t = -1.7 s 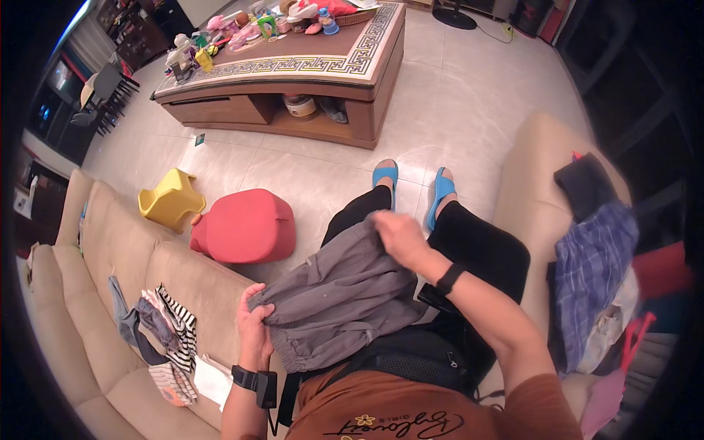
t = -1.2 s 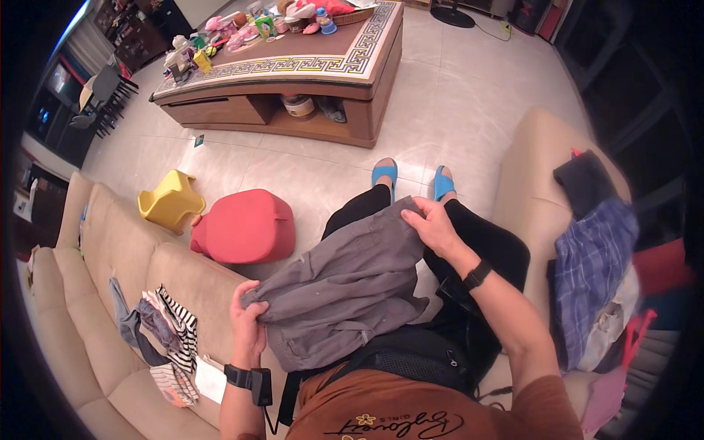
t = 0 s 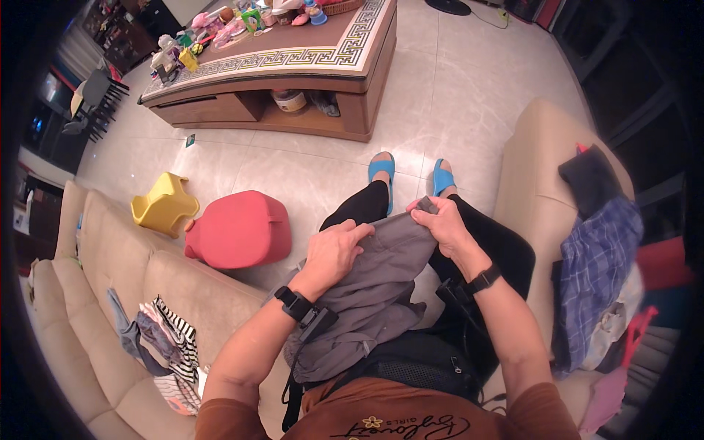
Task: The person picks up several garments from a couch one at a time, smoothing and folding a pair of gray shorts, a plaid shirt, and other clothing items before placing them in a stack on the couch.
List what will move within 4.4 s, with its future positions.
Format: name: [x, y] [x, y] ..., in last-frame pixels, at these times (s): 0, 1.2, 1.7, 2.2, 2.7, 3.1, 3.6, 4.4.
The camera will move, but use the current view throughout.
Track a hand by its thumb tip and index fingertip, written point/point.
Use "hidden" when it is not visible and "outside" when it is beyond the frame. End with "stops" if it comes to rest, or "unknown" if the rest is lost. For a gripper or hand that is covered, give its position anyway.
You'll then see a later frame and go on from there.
gray shorts: [361, 297] [361, 297] [359, 289] [345, 290] [332, 297] [336, 298] [321, 304] [325, 280]
left hand: [361, 245]/[366, 240] [352, 253]/[363, 242] [354, 239]/[362, 235] [306, 225]/[299, 202] [314, 340]/[308, 332] [294, 301]/[265, 289] [283, 302]/[278, 285] [280, 256]/[280, 239]
right hand: [411, 214]/[409, 211] [412, 209]/[408, 205] [411, 195]/[415, 186] [406, 247]/[407, 241] [332, 294]/[329, 289] [340, 280]/[338, 274] [319, 241]/[331, 234] [369, 234]/[362, 219]

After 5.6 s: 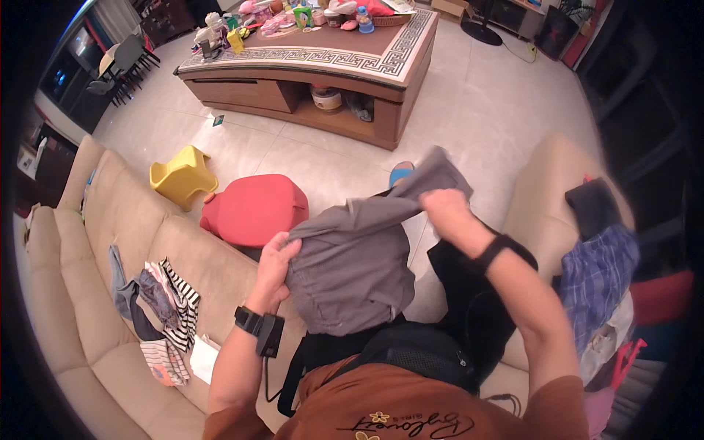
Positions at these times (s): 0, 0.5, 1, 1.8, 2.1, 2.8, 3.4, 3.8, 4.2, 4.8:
gray shorts: [354, 258] [351, 265] [350, 253] [354, 245] [358, 235] [356, 249] [354, 251] [357, 254] [359, 256] [355, 247]
left hand: [299, 233]/[305, 227] [315, 276]/[319, 264] [320, 278]/[317, 260] [340, 304]/[319, 251] [332, 299]/[313, 245] [326, 310]/[311, 252] [347, 317]/[317, 251] [339, 316]/[320, 256] [295, 289]/[302, 267] [354, 295]/[337, 298]
right hand: [429, 207]/[429, 210] [334, 312]/[332, 303] [387, 227]/[381, 220] [409, 201]/[416, 196] [389, 323]/[388, 321] [358, 313]/[352, 312] [373, 298]/[373, 297] [379, 318]/[379, 317] [407, 272]/[407, 279] [393, 273]/[389, 285]

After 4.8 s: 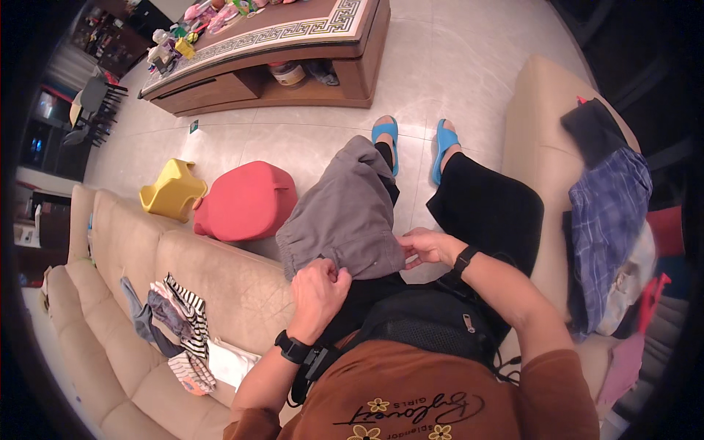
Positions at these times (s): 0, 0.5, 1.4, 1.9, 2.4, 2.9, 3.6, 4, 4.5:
gray shorts: [343, 218] [359, 220] [339, 219] [341, 220] [348, 220] [336, 233] [347, 230] [343, 229] [352, 228]
left hand: [347, 269]/[331, 276] [313, 274]/[308, 266] [343, 275]/[341, 260] [337, 277]/[336, 257] [339, 272]/[340, 254] [340, 285]/[336, 277] [335, 291]/[333, 270] [333, 290]/[330, 265] [314, 301]/[309, 271]
right hand: [391, 236]/[392, 249] [417, 207]/[407, 204] [366, 286]/[356, 278] [384, 267]/[381, 265] [395, 244]/[390, 216] [364, 232]/[338, 218] [361, 233]/[352, 230] [378, 213]/[364, 201] [435, 189]/[428, 180]

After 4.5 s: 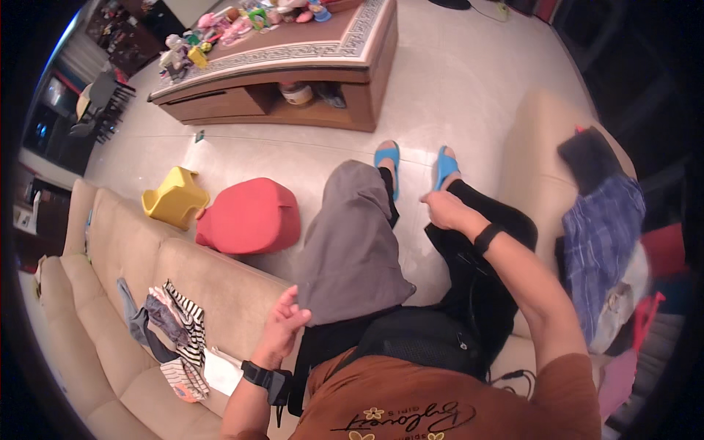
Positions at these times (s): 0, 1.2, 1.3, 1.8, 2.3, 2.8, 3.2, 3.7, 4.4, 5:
gray shorts: [352, 247] [364, 257] [348, 246] [348, 226] [366, 298] [439, 215] [485, 209] [492, 199] [399, 222] [458, 228]
left hand: [313, 316]/[309, 287] [323, 263]/[330, 256] [301, 259]/[295, 234] [312, 237]/[312, 211] [318, 323]/[327, 318] [316, 426]/[317, 415] [261, 438]/[264, 439] [174, 341]/[175, 317] [205, 296]/[195, 262] [362, 201]/[377, 183]
right hand: [432, 213]/[426, 204] [373, 184]/[377, 178] [378, 179]/[379, 174] [367, 153]/[352, 143] [436, 313]/[423, 300] [471, 209]/[470, 191] [504, 228]/[503, 202] [514, 201]/[510, 182] [452, 184]/[435, 174] [516, 183]/[498, 158]

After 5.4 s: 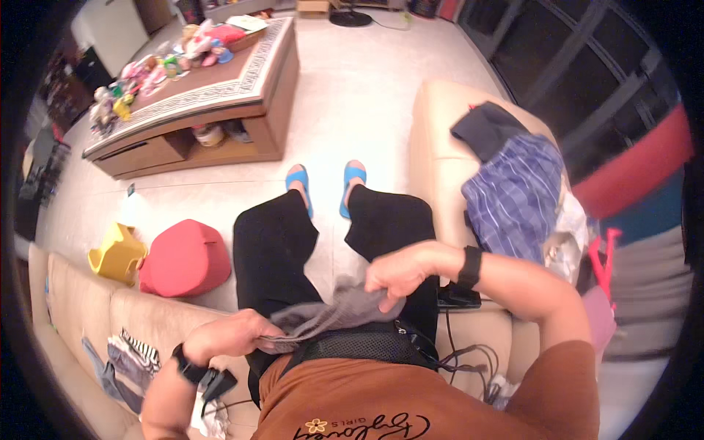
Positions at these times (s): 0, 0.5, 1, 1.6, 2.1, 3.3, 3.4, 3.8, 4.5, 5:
gray shorts: [336, 312] [332, 300] [288, 274] [283, 273] [251, 267] [262, 277] [263, 276] [252, 248] [249, 225] [255, 266]
left hand: [247, 315]/[263, 308] [247, 317]/[258, 317] [243, 304]/[249, 296] [243, 287]/[246, 290] [180, 312]/[185, 302] [213, 304]/[219, 295] [215, 293]/[224, 287] [201, 277]/[202, 252] [203, 307]/[195, 282] [234, 285]/[226, 280]
right hand: [380, 272]/[382, 258] [383, 275]/[378, 264] [460, 301]/[447, 298] [406, 193]/[403, 198] [316, 230]/[315, 250] [317, 292]/[332, 294] [308, 283]/[321, 288] [326, 213]/[309, 229] [318, 254]/[312, 250] [262, 235]/[257, 230]

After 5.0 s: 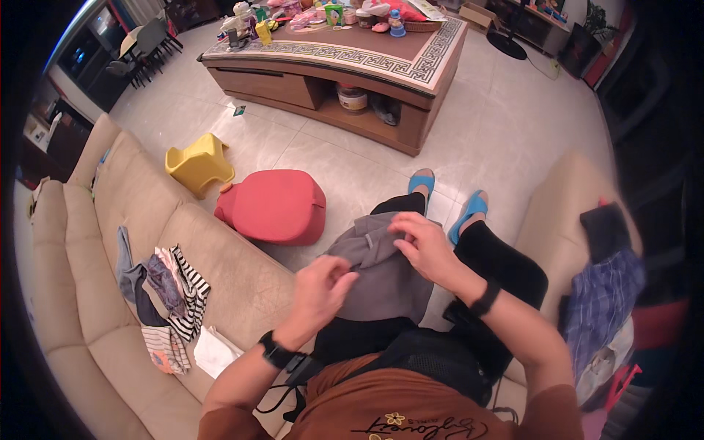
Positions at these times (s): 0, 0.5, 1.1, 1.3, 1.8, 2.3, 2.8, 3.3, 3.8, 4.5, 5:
gray shorts: [380, 269] [373, 260] [380, 262] [376, 266] [379, 271] [390, 268] [355, 271] [345, 264] [367, 264] [379, 267] [423, 268]
left hand: [348, 277]/[341, 269] [377, 301]/[365, 296] [370, 292]/[362, 302] [352, 272]/[343, 291] [334, 297]/[325, 312] [324, 246]/[317, 231] [295, 269]/[296, 251] [239, 253]/[236, 240] [331, 245]/[329, 225] [368, 294]/[370, 268] [380, 295]/[390, 263]
right hand: [399, 243]/[397, 236] [405, 275]/[406, 271] [396, 307]/[393, 301] [402, 285]/[407, 272] [422, 319]/[424, 310] [442, 224]/[444, 215] [391, 257]/[387, 234] [423, 255]/[417, 247] [369, 292]/[353, 271] [416, 250]/[404, 249] [471, 281]/[455, 259]

